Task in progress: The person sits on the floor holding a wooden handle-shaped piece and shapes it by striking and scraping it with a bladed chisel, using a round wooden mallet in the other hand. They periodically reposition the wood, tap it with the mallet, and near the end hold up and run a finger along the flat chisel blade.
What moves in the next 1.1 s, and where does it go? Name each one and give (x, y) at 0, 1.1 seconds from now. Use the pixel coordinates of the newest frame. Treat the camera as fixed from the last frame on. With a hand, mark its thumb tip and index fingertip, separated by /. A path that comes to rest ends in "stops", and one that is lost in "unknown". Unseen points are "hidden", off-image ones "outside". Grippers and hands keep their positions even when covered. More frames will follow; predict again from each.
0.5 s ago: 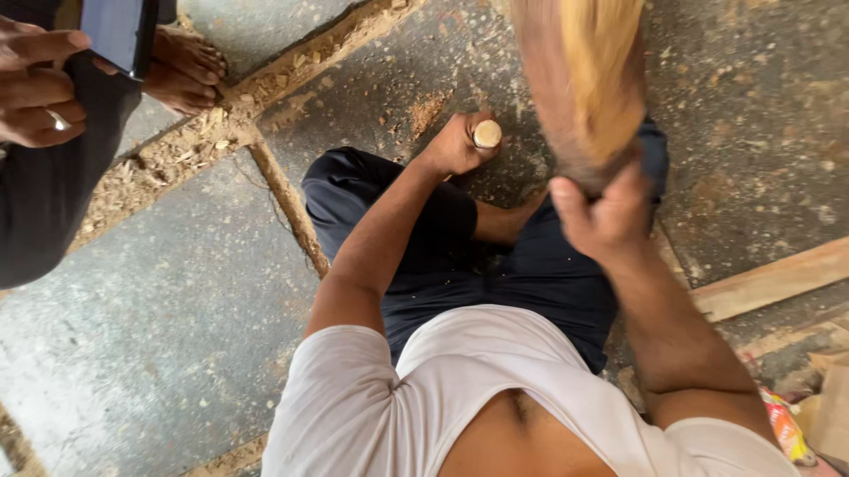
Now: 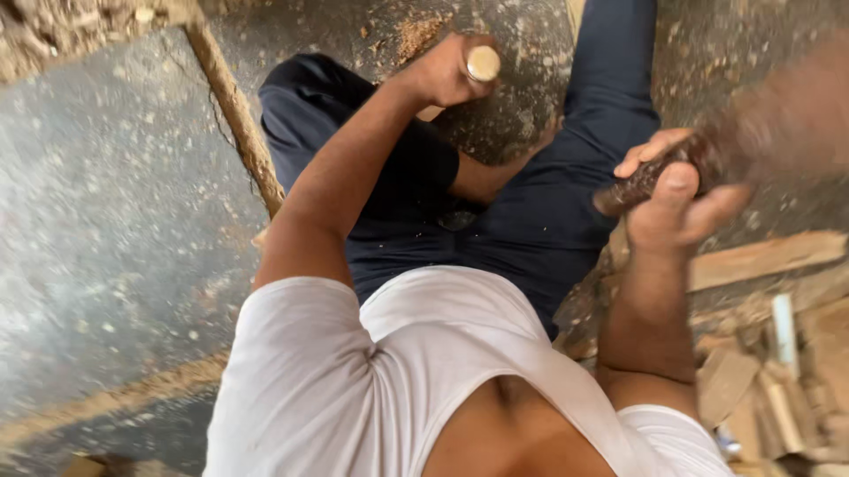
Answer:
wooden mallet with dark handle: (749, 139) (540, 150)
narrow chisel with round pale handle: (480, 65) (517, 51)
left hand: (488, 83)/(490, 69) (517, 76)/(522, 50)
right hand: (644, 160)/(636, 143) (533, 164)/(511, 165)

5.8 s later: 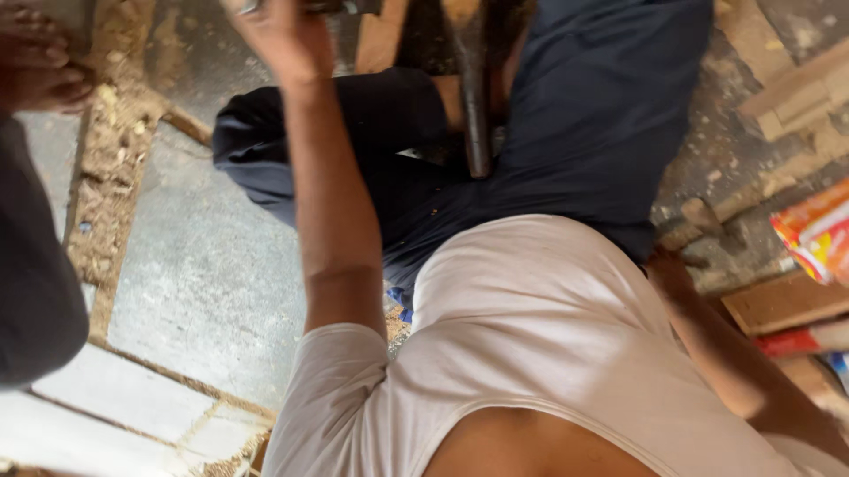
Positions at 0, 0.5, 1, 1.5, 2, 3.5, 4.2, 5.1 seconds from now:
flat chisel with brown handle: hidden (597, 120) (719, 236) (729, 216) hidden hidden hidden hidden
wide chisel with teal neck and yellowish handle: hidden hidden (616, 288) (616, 288) (597, 291) outside outside outside
left hand: outside (535, 117)/(569, 86) (397, 38)/(403, 38) (389, 45)/(391, 49) (390, 53)/(398, 71) outside outside outside
right hand: (629, 261)/(643, 250) (673, 233)/(768, 212) (709, 249)/(733, 234) (724, 235)/(757, 218) (597, 300)/(606, 287) outside outside outside

